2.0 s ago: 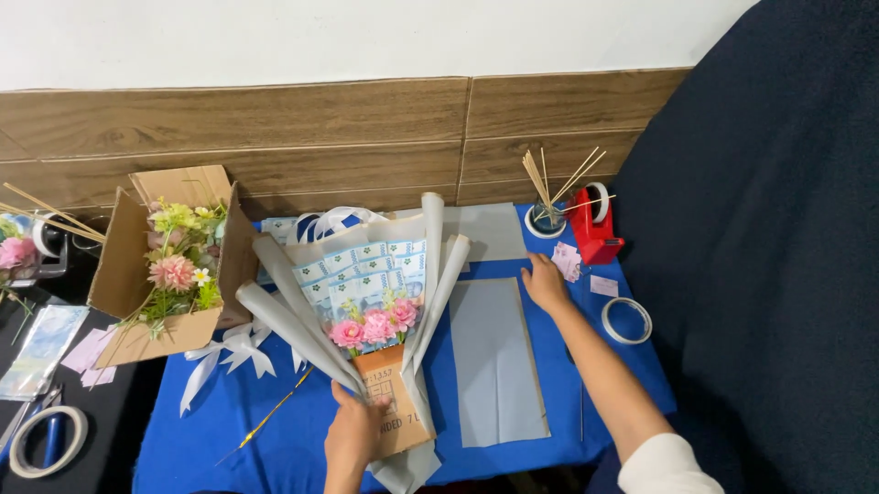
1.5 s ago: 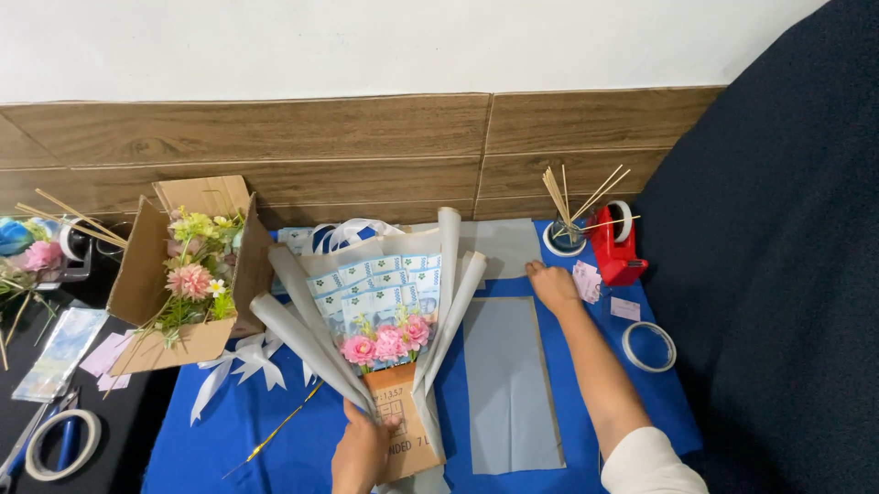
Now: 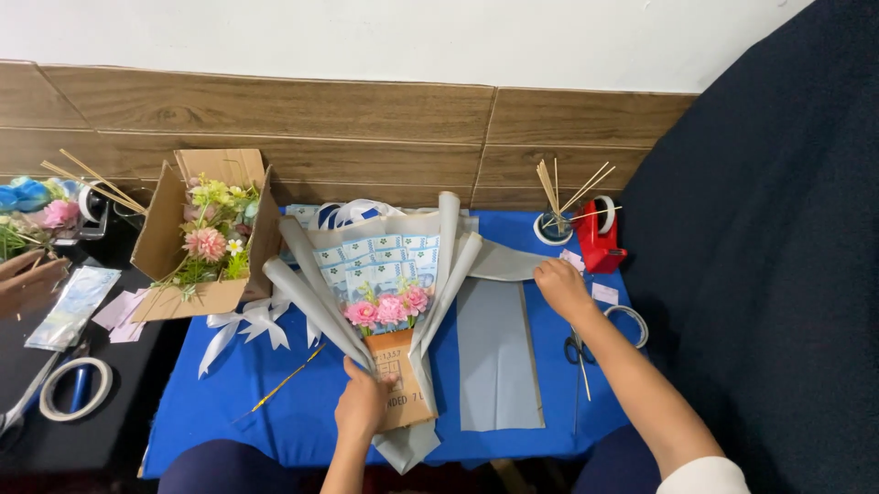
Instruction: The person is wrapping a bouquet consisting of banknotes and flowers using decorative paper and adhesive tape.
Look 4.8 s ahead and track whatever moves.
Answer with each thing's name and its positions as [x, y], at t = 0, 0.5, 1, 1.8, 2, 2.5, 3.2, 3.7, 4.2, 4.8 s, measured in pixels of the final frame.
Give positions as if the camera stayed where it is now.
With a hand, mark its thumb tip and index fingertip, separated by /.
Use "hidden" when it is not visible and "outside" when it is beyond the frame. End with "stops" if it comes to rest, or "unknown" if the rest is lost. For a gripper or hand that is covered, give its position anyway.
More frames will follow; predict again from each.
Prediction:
grey wrapping paper sheet: [497, 354] [497, 354] [497, 354] [497, 354] [497, 354] [516, 350] [529, 267] [512, 245] [526, 245] [531, 252]
grey wrapping paper sheet: [500, 261] [525, 274] [529, 268] [504, 373] [501, 382] [478, 364] [478, 387] [492, 385] [491, 372] [500, 359]
left hand: [394, 370]/[345, 360] [392, 374]/[344, 366] [392, 375]/[344, 366] [480, 413]/[475, 410] [472, 428]/[459, 397] [433, 405]/[442, 371] [413, 395]/[430, 377] [423, 407]/[446, 385] [435, 390]/[448, 370] [460, 400]/[462, 402]
right hand: [549, 277]/[542, 279] [567, 310]/[555, 302] [562, 308]/[559, 308] [483, 436]/[484, 409] [507, 392]/[517, 374] [507, 377]/[536, 375] [577, 287]/[576, 290] [543, 246]/[540, 239] [539, 303]/[552, 274] [513, 410]/[518, 383]

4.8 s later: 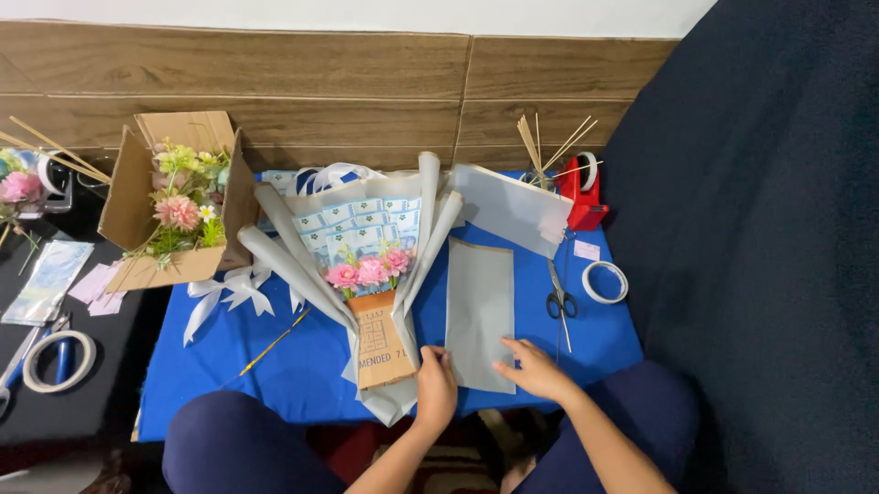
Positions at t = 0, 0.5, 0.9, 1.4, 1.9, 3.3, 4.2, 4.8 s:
grey wrapping paper sheet: [481, 314] [480, 312] [479, 316] [502, 312] [541, 315] [534, 311] [510, 331] [521, 327]
left hand: [444, 355]/[446, 357] [439, 366]/[450, 368] [454, 358]/[460, 342] [488, 387]/[507, 366] [464, 381]/[450, 349] [451, 369]/[438, 351] [441, 368]/[441, 343] [441, 368]/[438, 342]
right hand: [495, 362]/[501, 337] [487, 369]/[496, 341] [486, 350]/[495, 330] [510, 330]/[504, 308] [556, 324]/[565, 307] [549, 320]/[560, 302] [535, 343]/[529, 312] [547, 336]/[540, 308]

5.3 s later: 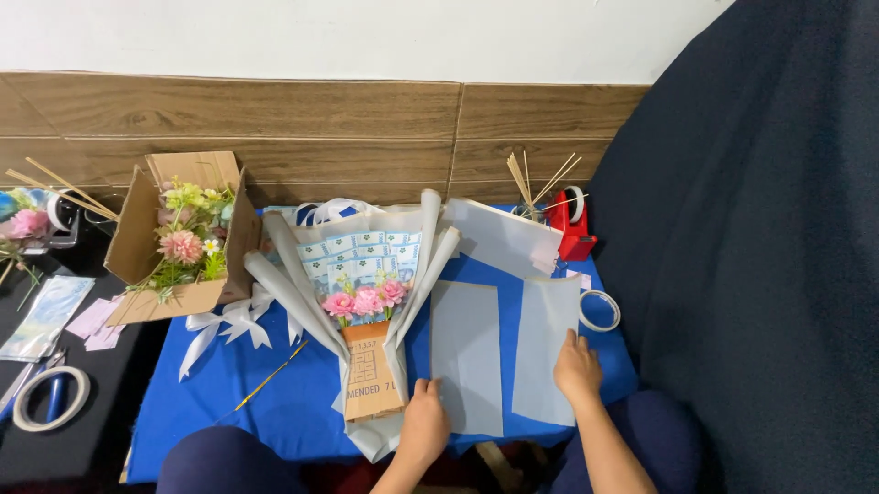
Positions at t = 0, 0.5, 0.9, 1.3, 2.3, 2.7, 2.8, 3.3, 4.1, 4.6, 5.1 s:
grey wrapping paper sheet: [466, 357] [473, 355] [476, 354] [474, 352] [478, 352] [480, 351] [479, 350] [483, 348] [462, 329] [264, 305] [235, 309]
left hand: [427, 410]/[437, 378] [462, 402]/[460, 369] [484, 410]/[480, 389] [478, 411]/[478, 384] [469, 380]/[468, 360] [476, 378]/[459, 360] [480, 376]/[461, 363] [489, 376]/[474, 372] [455, 373]/[447, 355] [288, 349]/[269, 335] [260, 353]/[242, 342]
right hand: [569, 360]/[569, 331] [488, 366]/[485, 367] [477, 376]/[478, 389] [488, 379]/[492, 357] [495, 378]/[494, 363] [495, 379]/[494, 364] [495, 380]/[494, 364] [499, 380]/[498, 366] [504, 349]/[507, 350] [388, 368]/[409, 350] [331, 365]/[363, 357]

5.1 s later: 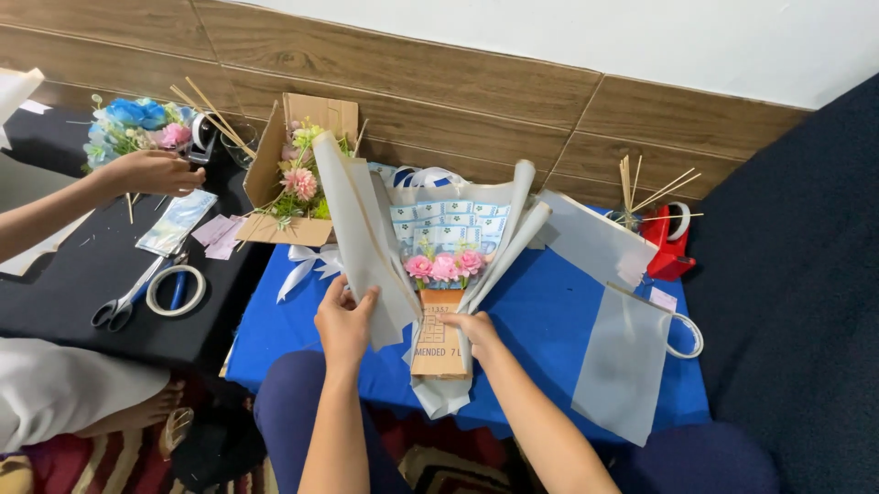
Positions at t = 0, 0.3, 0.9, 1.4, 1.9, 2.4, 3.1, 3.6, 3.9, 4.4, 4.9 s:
banknote and pink flower bouquet: [445, 269] [446, 262] [603, 267] [594, 277] [581, 280] [580, 279] [574, 282] [538, 282] [531, 282] [523, 285] [521, 272]
grey wrapping paper sheet: [360, 247] [362, 245] [445, 254] [467, 268] [476, 280] [477, 281] [478, 291] [467, 286] [465, 285] [458, 287] [449, 282]
left hand: [379, 291]/[363, 277] [378, 290]/[363, 275] [460, 305]/[454, 298] [505, 327]/[502, 316] [507, 331]/[509, 310] [526, 352]/[512, 318] [524, 353]/[529, 335] [509, 346]/[506, 328] [506, 346]/[500, 329] [511, 358]/[492, 328] [500, 352]/[489, 316]
right hand: [423, 320]/[448, 320] [435, 320]/[458, 315] [558, 346]/[568, 317] [550, 356]/[563, 327] [545, 354]/[555, 327] [546, 354]/[555, 324] [541, 356]/[553, 326] [527, 348]/[542, 324] [518, 345]/[539, 326] [506, 342]/[536, 326] [508, 339]/[531, 316]

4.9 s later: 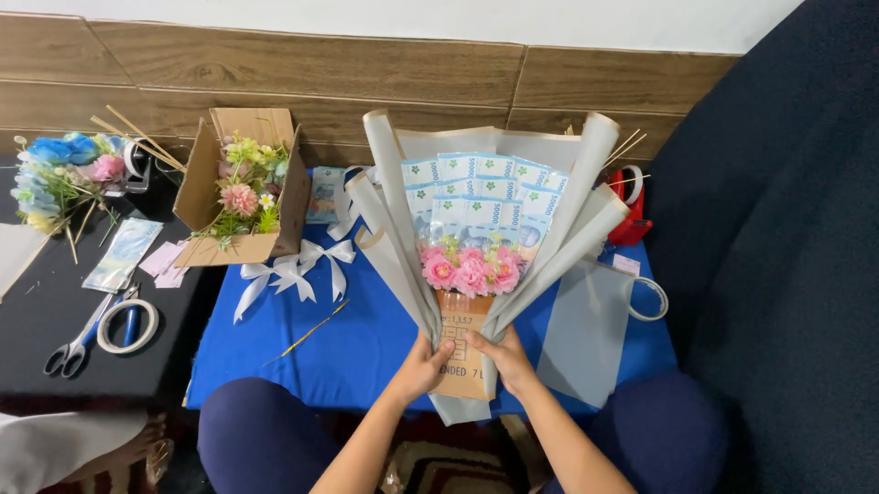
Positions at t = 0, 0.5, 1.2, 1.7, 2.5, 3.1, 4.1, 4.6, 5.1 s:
banknote and pink flower bouquet: [472, 261] [445, 252] [441, 235] [443, 239] [440, 240] [442, 238] [465, 277] [460, 283] [460, 282]
grey wrapping paper sheet: [397, 281] [376, 273] [375, 259] [379, 259] [372, 257] [375, 257] [409, 272] [401, 280] [388, 286]
strip of clear adhesive tape: hidden hidden hidden hidden hidden [641, 225] [592, 252] [459, 323] hidden
left hand: [455, 346]/[443, 310] [441, 327]/[435, 306] [437, 304]/[421, 294] [439, 306]/[424, 297] [437, 307]/[424, 299] [437, 305]/[424, 292] [453, 333]/[432, 305] [453, 340]/[428, 313] [453, 337]/[427, 313]
right hand: [457, 333]/[484, 305] [502, 319]/[501, 299] [651, 217]/[645, 215] [645, 211]/[646, 212] [640, 228]/[644, 217] [643, 230]/[640, 232] [593, 257]/[595, 248] [465, 338]/[460, 313] [465, 349]/[501, 315]

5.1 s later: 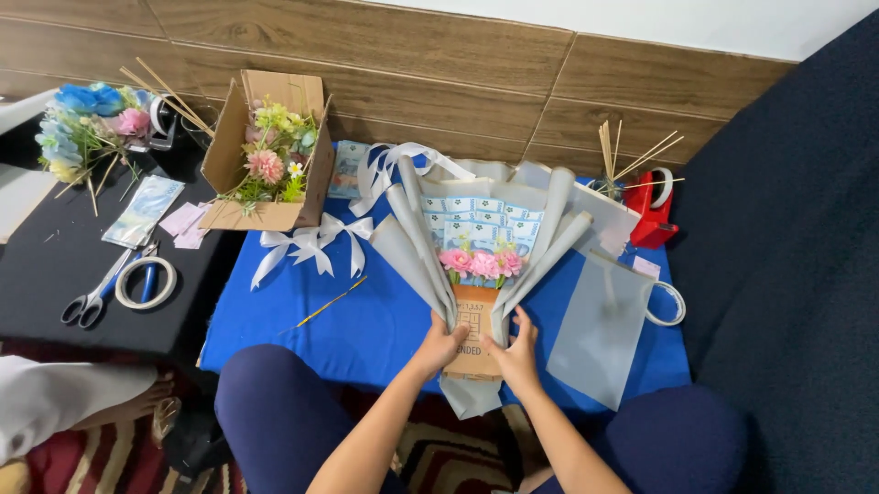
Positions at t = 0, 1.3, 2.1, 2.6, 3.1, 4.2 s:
grey wrapping paper sheet: [408, 266] [419, 285] [414, 275] stops
left hand: [470, 323]/[444, 298] [424, 317]/[408, 304] [435, 323]/[419, 310] [437, 329]/[424, 319] [436, 331]/[427, 321] [462, 324]/[423, 291]
right hand: [480, 336]/[517, 306] [493, 329]/[538, 303] [483, 340]/[529, 317] [484, 340]/[531, 318] [483, 344]/[537, 316] [485, 344]/[534, 305]

